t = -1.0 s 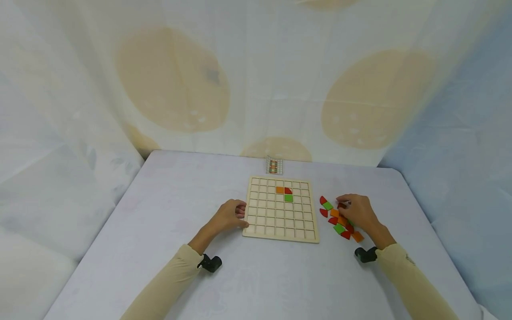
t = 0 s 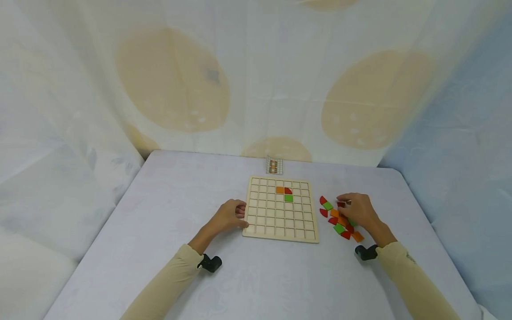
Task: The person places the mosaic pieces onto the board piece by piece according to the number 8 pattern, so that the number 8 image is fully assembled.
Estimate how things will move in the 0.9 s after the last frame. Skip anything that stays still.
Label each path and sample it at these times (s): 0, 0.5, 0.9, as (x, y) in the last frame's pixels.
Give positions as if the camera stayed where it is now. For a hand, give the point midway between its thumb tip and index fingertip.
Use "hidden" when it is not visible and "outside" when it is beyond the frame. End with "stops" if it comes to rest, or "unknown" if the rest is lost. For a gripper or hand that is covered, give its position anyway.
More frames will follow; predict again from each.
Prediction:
red quarter-circle tile: (342, 204) (339, 203) (320, 200)
right hand: (338, 204) (335, 204) (316, 200)

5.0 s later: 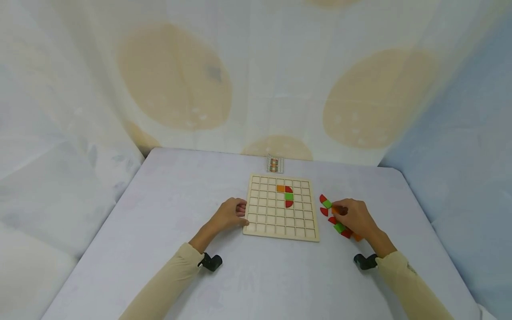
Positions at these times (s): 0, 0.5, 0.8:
orange square tile: (335, 211) (326, 204) (312, 203)
right hand: (333, 210) (326, 206) (310, 202)

